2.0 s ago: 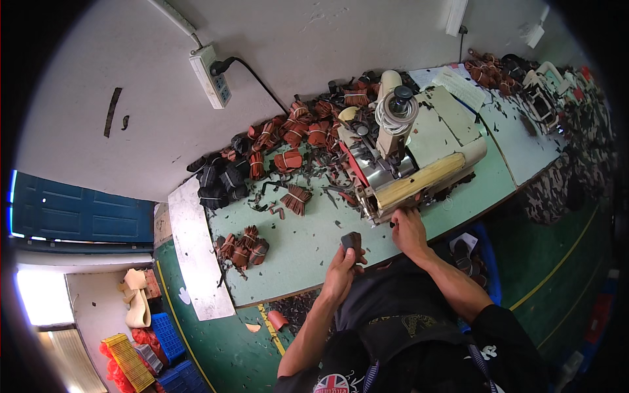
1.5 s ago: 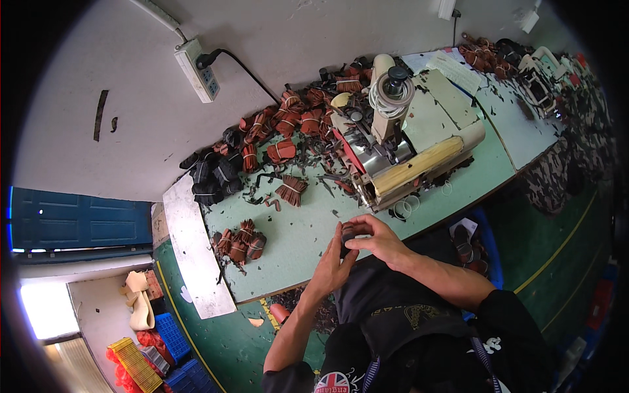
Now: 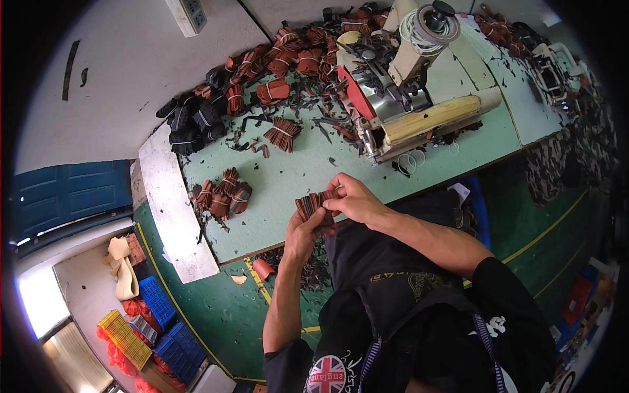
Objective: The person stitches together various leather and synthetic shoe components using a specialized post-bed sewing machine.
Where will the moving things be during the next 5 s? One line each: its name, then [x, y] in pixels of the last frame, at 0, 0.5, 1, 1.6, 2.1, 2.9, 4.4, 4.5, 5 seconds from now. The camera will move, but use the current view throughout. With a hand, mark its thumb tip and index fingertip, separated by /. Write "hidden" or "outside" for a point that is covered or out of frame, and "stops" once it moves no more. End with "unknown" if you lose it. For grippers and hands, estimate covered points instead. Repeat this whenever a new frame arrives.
stack of reddish-brown leather pieces: [313, 205] [303, 207] [273, 221] [290, 213] [307, 209] [317, 209] [328, 209] stops
left hand: [321, 205]/[328, 201] [308, 208]/[314, 201] [284, 214]/[283, 212] [312, 216]/[294, 193] [327, 223]/[300, 190] [324, 219]/[319, 204] [331, 222]/[324, 208] stops
right hand: [325, 202]/[327, 193] [334, 178]/[323, 163] [300, 195]/[299, 190] [295, 222]/[300, 206] [305, 216]/[314, 204] [321, 211]/[325, 205] [335, 215]/[336, 204] stops

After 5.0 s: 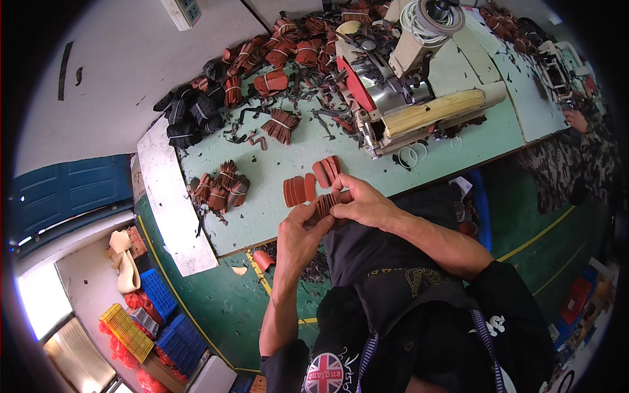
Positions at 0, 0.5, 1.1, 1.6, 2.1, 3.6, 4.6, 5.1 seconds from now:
stack of reddish-brown leather pieces: [327, 204] [327, 205] [297, 208] [338, 202] [340, 198] [343, 209] [386, 204] [383, 139]
left hand: [330, 219]/[323, 202] [326, 214]/[322, 204] [294, 210]/[297, 199] [338, 217]/[333, 197] [338, 214]/[334, 200] [335, 216]/[340, 206] [375, 212]/[373, 189] [378, 146]/[377, 132]
right hand: [333, 211]/[335, 198] [335, 206]/[327, 191] [341, 194]/[333, 182] [346, 199]/[333, 185] [349, 192]/[331, 182] [354, 196]/[343, 187] [395, 202]/[388, 189] [396, 139]/[391, 131]

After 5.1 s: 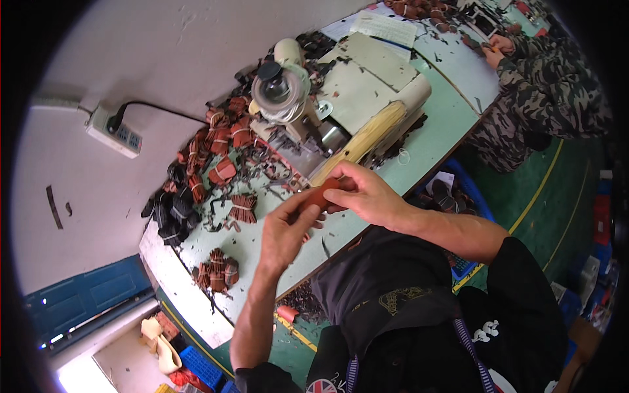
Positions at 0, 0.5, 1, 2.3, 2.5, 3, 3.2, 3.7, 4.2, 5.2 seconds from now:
stack of reddish-brown leather pieces: [320, 196] [307, 178] [312, 181] [313, 182] [320, 177] [315, 183] [320, 176] [324, 165] [341, 156] [339, 149]
left hand: [317, 206]/[315, 189] [301, 171]/[306, 178] [301, 175]/[306, 178] [301, 178]/[305, 185] [308, 175]/[310, 178] [304, 176]/[303, 187] [309, 168]/[306, 184] [302, 160]/[299, 173] [299, 169]/[299, 178] [308, 161]/[308, 162]
right hand: [329, 193]/[325, 185] [344, 147]/[340, 136] [351, 147]/[347, 147] [353, 147]/[347, 149] [344, 146]/[337, 147] [355, 152]/[346, 148] [350, 151]/[340, 148] [348, 149]/[339, 145] [350, 153]/[340, 149] [349, 149]/[339, 141]

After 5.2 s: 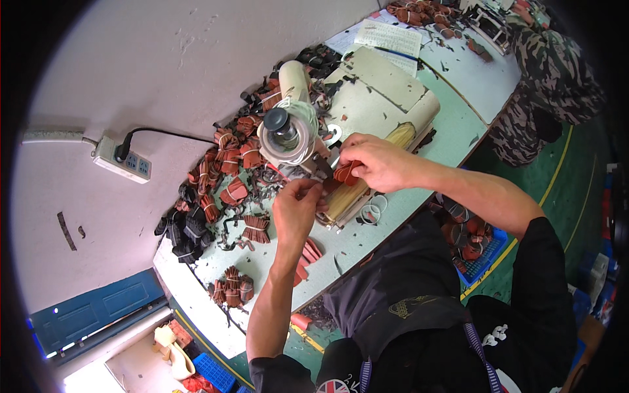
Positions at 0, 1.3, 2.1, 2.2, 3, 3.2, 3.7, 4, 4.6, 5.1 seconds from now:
stack of reddish-brown leather pieces: [346, 173] [322, 209] [314, 213] [315, 211] [324, 204] [325, 204] [326, 206] [316, 207] [325, 201] [322, 206]
left hand: [316, 186]/[316, 185] [315, 206]/[321, 196] [307, 202]/[315, 202] [310, 200]/[317, 205] [320, 189]/[320, 196] [318, 189]/[319, 189] [313, 196]/[318, 192] [308, 196]/[312, 198] [313, 189]/[314, 188] [314, 198]/[316, 199]
right hand: [356, 172]/[346, 165] [346, 222]/[344, 224] [366, 181]/[358, 176] [362, 181]/[353, 178] [352, 178]/[348, 174] [351, 171]/[346, 168] [355, 172]/[349, 169] [357, 178]/[349, 175] stops

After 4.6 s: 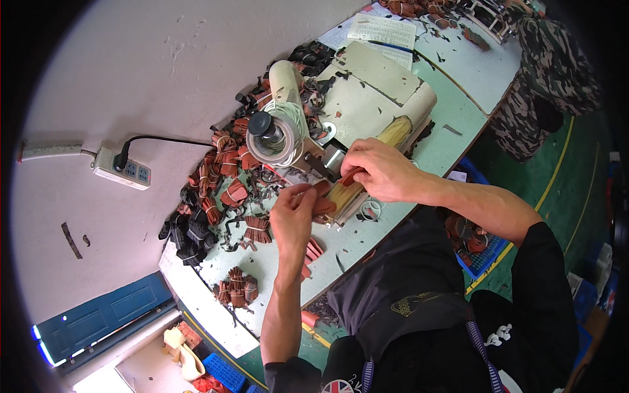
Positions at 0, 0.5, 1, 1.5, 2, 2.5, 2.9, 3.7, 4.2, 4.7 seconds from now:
stack of reddish-brown leather pieces: [324, 200] [322, 205] [342, 173] [349, 170] [356, 119] [365, 114] stops
left hand: [312, 189]/[313, 187] [313, 197]/[316, 198] [316, 194]/[318, 194] [312, 191]/[314, 188] [275, 233]/[274, 229] [304, 273]/[279, 278] [312, 262]/[291, 265] [307, 264]/[299, 261] [315, 263]/[315, 255] [316, 266]/[313, 261]
right hand: [356, 174]/[348, 169] [357, 177]/[348, 170] [356, 174]/[349, 169] [359, 172]/[347, 167] [367, 128]/[354, 113] [323, 252]/[325, 236] [308, 250]/[309, 234] [314, 246]/[313, 236] [318, 254]/[309, 248] [320, 256]/[311, 243]

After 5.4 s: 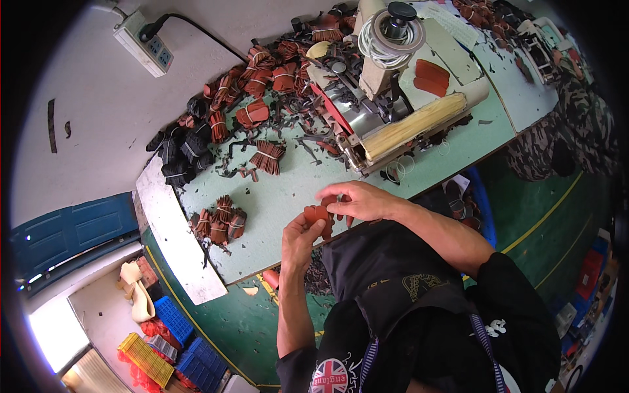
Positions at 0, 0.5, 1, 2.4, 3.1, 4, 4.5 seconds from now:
small pile of reddish-brown leather pieces: [330, 205] [326, 194] [342, 185] [347, 178] [355, 140] [362, 139] [354, 139]
small pile of reddish-brown leather pieces: [316, 216] [311, 201] [309, 202] [361, 180] [361, 140] [368, 140] [360, 140]
left hand: [322, 219]/[324, 213] [307, 201]/[314, 192] [301, 202]/[310, 192] [340, 184]/[333, 165] [346, 133]/[347, 138] [357, 127]/[352, 137] [350, 132]/[347, 142]
right hand: [333, 206]/[322, 198] [339, 194]/[332, 185] [348, 195]/[340, 179] [354, 179]/[347, 164] [407, 122]/[403, 113] [399, 124]/[398, 119] [402, 122]/[398, 116]

